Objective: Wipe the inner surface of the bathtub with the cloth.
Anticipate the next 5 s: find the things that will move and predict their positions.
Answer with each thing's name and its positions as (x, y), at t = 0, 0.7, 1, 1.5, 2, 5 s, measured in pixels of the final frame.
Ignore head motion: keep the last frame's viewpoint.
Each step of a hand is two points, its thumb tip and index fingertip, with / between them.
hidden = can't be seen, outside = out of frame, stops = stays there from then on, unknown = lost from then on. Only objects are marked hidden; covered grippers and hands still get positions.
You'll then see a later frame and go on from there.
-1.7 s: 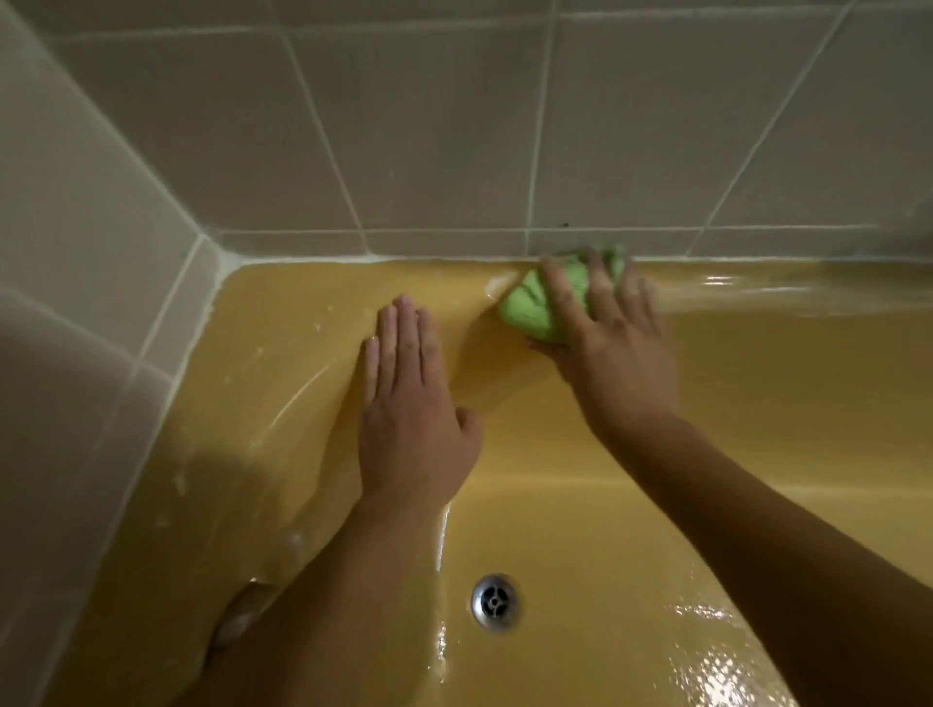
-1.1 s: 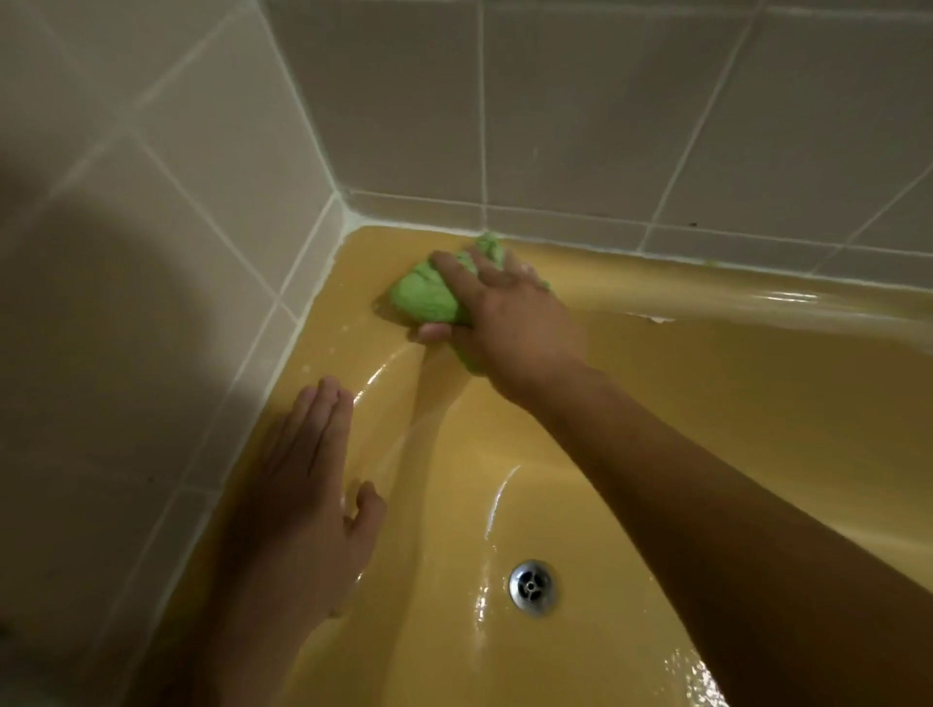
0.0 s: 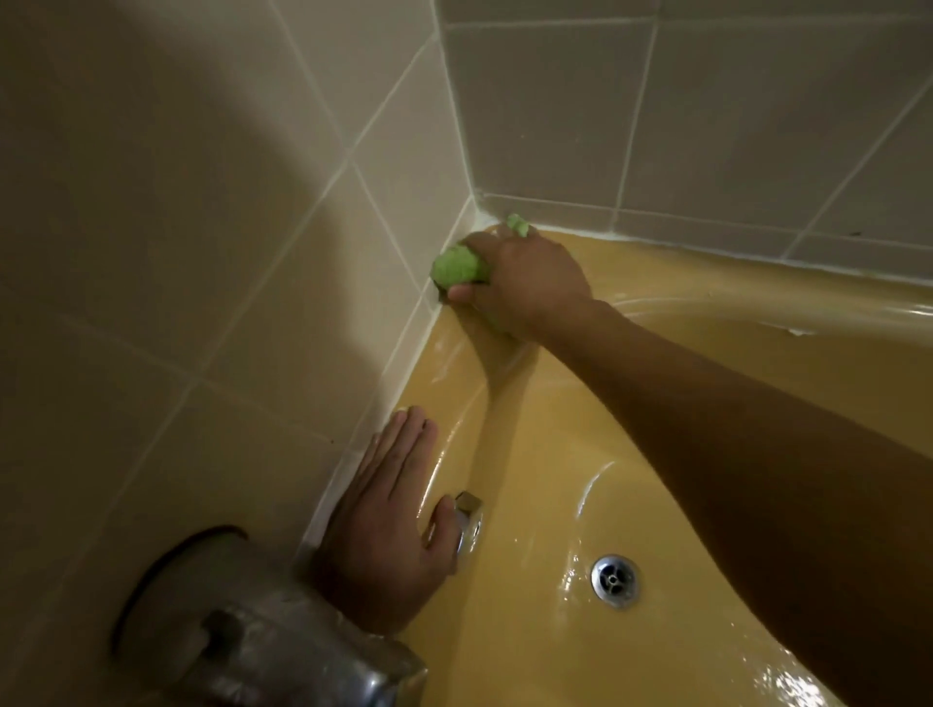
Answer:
green cleaning cloth: (478, 261) (551, 298) (579, 322) (778, 315) (493, 341) hidden
left hand: (442, 499)/(431, 427) (446, 490)/(438, 414) (453, 480)/(445, 406) (451, 474)/(448, 403) (443, 521)/(418, 445) unknown
right hand: (450, 293)/(469, 248) (523, 331)/(556, 276) (561, 367)/(571, 295) (743, 363)/(755, 283) (479, 379)/(482, 302) unknown

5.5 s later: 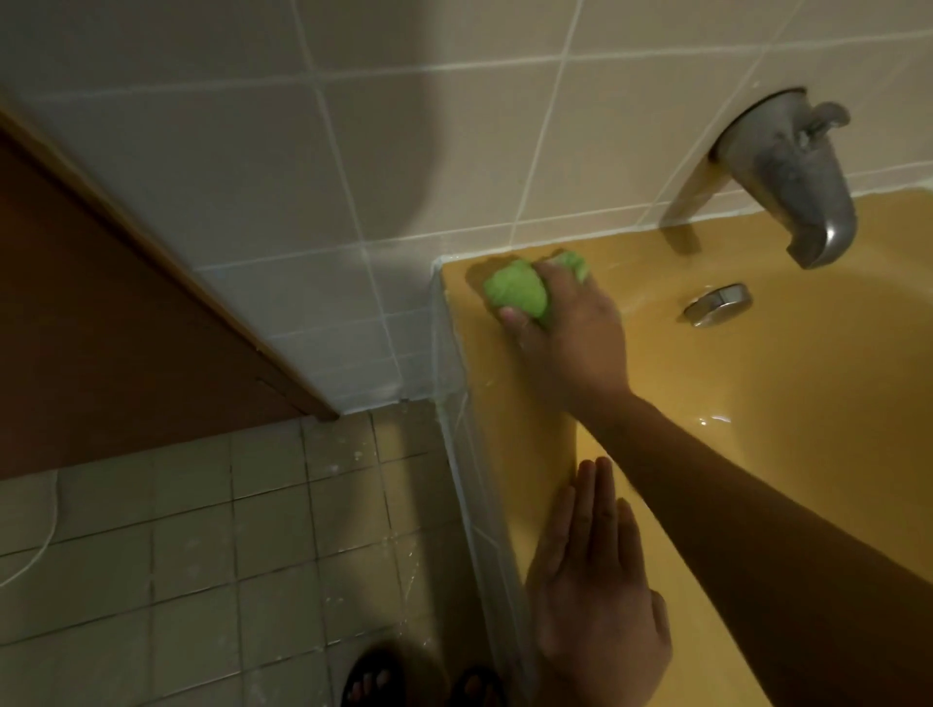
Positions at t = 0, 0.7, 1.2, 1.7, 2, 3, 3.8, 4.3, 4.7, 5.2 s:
green cleaning cloth: hidden (667, 232) (699, 222) (676, 239) (607, 317) (630, 625) outside outside outside outside

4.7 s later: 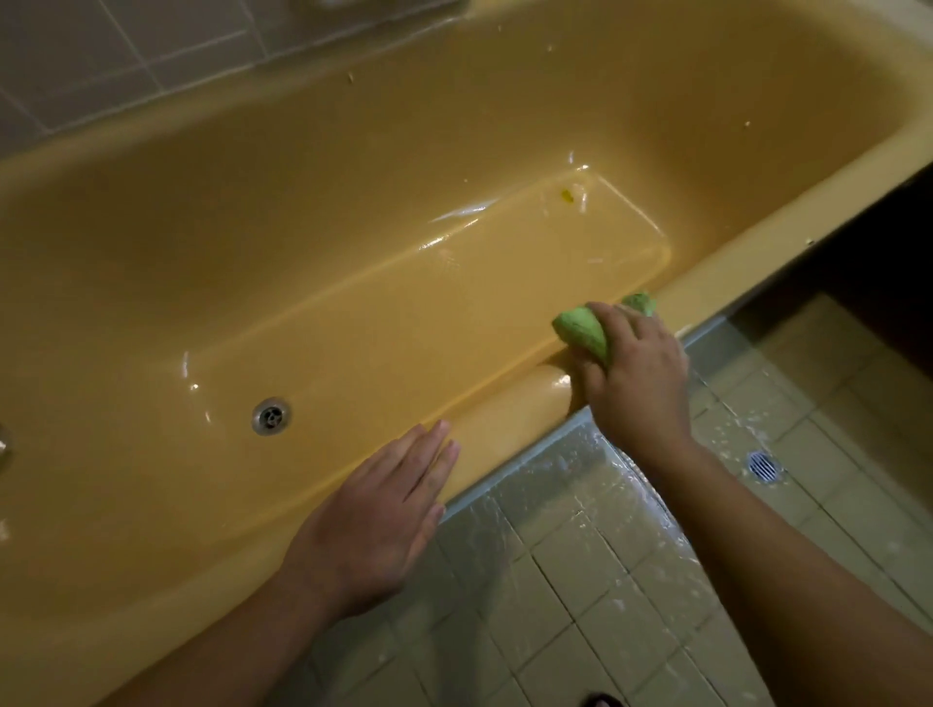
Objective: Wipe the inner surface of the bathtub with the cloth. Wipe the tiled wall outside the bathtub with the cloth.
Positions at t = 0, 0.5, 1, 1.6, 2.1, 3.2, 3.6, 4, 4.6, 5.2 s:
green cleaning cloth: (598, 325) (634, 308) (667, 294) (780, 224) (777, 220) outside outside outside (264, 646) (345, 582)
left hand: (436, 499)/(446, 439) (511, 452)/(520, 401) (601, 394)/(606, 348) (617, 381)/(633, 335) (627, 368)/(622, 325) (253, 645)/(172, 675) (265, 651)/(178, 692) (246, 655)/(178, 681) (251, 637)/(176, 670) (258, 643)/(200, 660)
right hand: (576, 351)/(593, 303) (603, 329)/(628, 290) (644, 326)/(658, 277) (753, 235)/(770, 208) (754, 239)/(772, 209) outside outside (190, 704)/outside (290, 619)/(227, 684) (362, 572)/(317, 607)

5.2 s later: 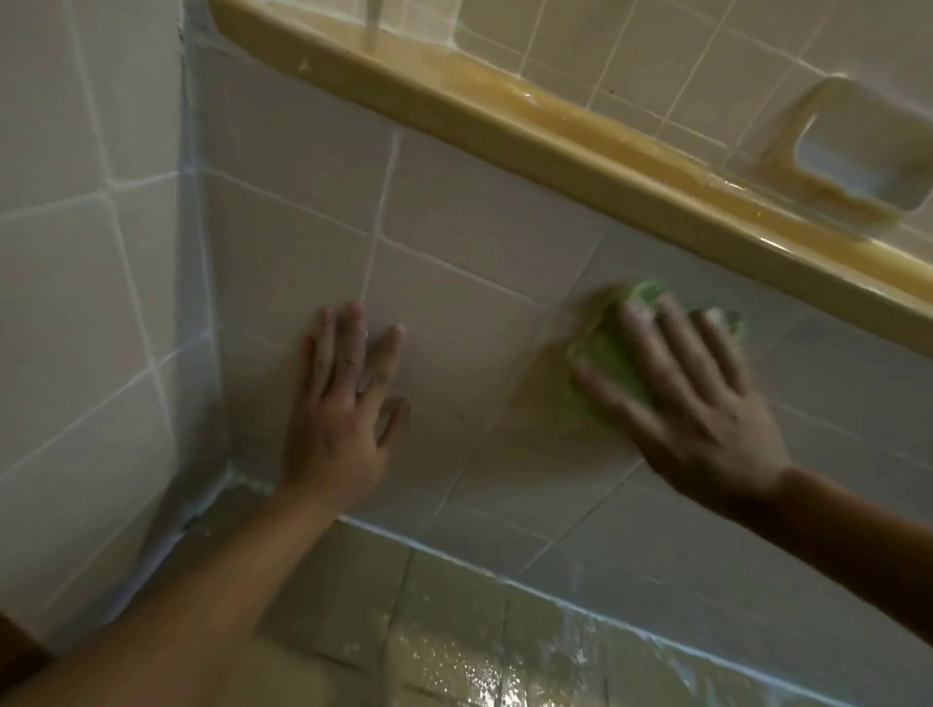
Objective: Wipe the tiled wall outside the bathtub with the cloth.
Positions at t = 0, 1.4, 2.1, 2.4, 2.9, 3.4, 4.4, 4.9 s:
green cleaning cloth: (634, 357) (453, 394) (300, 373) (257, 324) (342, 426) (478, 499) (526, 528) (433, 527)
left hand: (401, 397)/(391, 329) (303, 587)/(293, 551) (306, 589)/(296, 552) (306, 586)/(295, 549) (310, 586)/(296, 543) (321, 585)/(304, 550) stops
right hand: (627, 388)/(592, 347) (468, 417)/(407, 411) (302, 393)/(278, 375) (261, 355)/(231, 318) (342, 451)/(319, 421) (493, 513)/(455, 492) (538, 543)/(500, 523) (447, 547)/(409, 530)

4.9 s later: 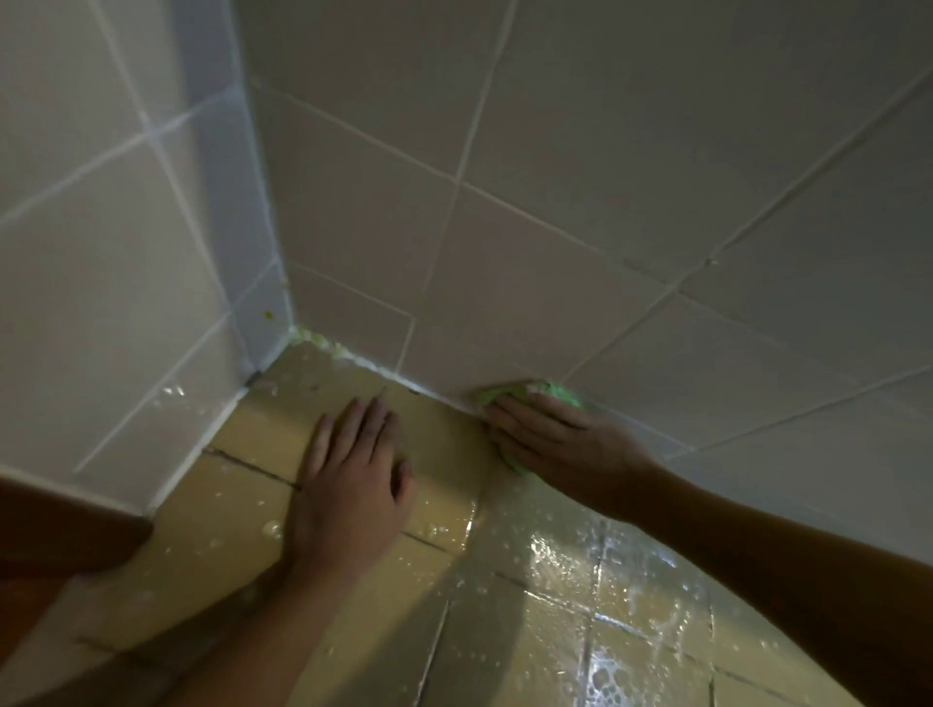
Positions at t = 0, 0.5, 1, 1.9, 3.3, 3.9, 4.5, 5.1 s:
green cleaning cloth: (531, 413) (376, 327) (711, 443) outside outside outside outside (805, 479)
left hand: (400, 463)/(384, 417) (392, 462)/(373, 419) (417, 463)/(405, 420) outside outside outside outside outside
right hand: (547, 437)/(500, 413) (382, 361)/(341, 331) (730, 458)/(676, 424) outside outside outside outside (833, 457)/(817, 501)

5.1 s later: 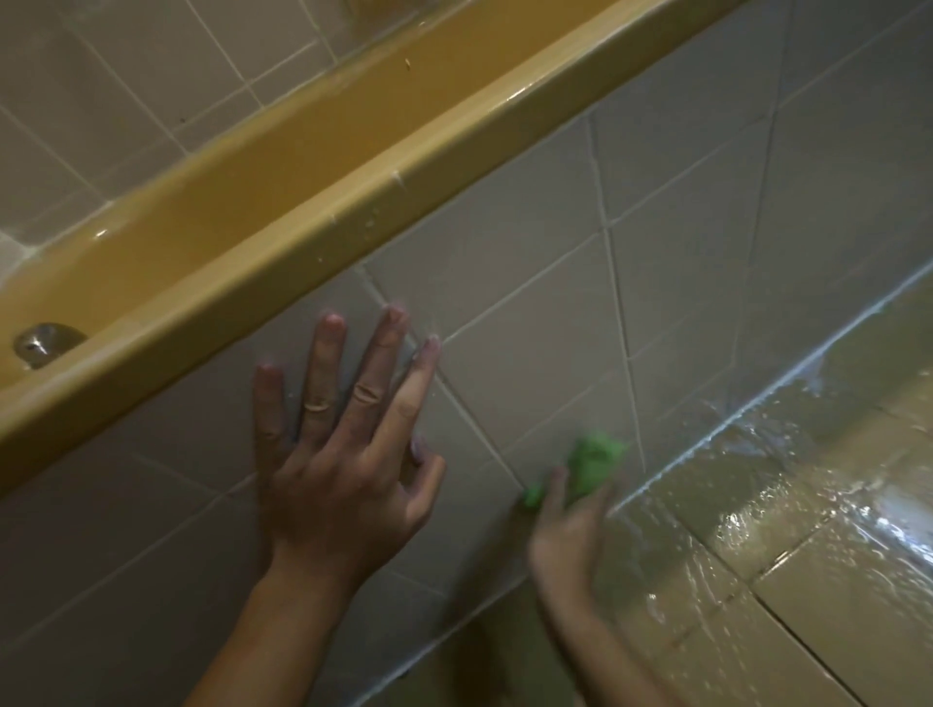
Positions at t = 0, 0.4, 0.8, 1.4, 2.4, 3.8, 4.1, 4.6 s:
green cleaning cloth: (580, 469) (601, 488) (667, 268) (798, 65) (705, 397) (697, 240) (674, 425) (825, 171)
left hand: (403, 425)/(417, 329) (414, 423)/(430, 330) (453, 400)/(451, 314) (496, 386)/(484, 276) (578, 313)/(593, 218) (601, 218)/(600, 126) (610, 234)/(628, 125) (618, 232)/(633, 112)
right hand: (562, 458)/(613, 454) (592, 468)/(622, 476) (623, 265)/(703, 235) (795, 13)/outside (757, 377)/(738, 401) (659, 262)/(699, 214) (711, 391)/(676, 400) (835, 138)/(909, 138)

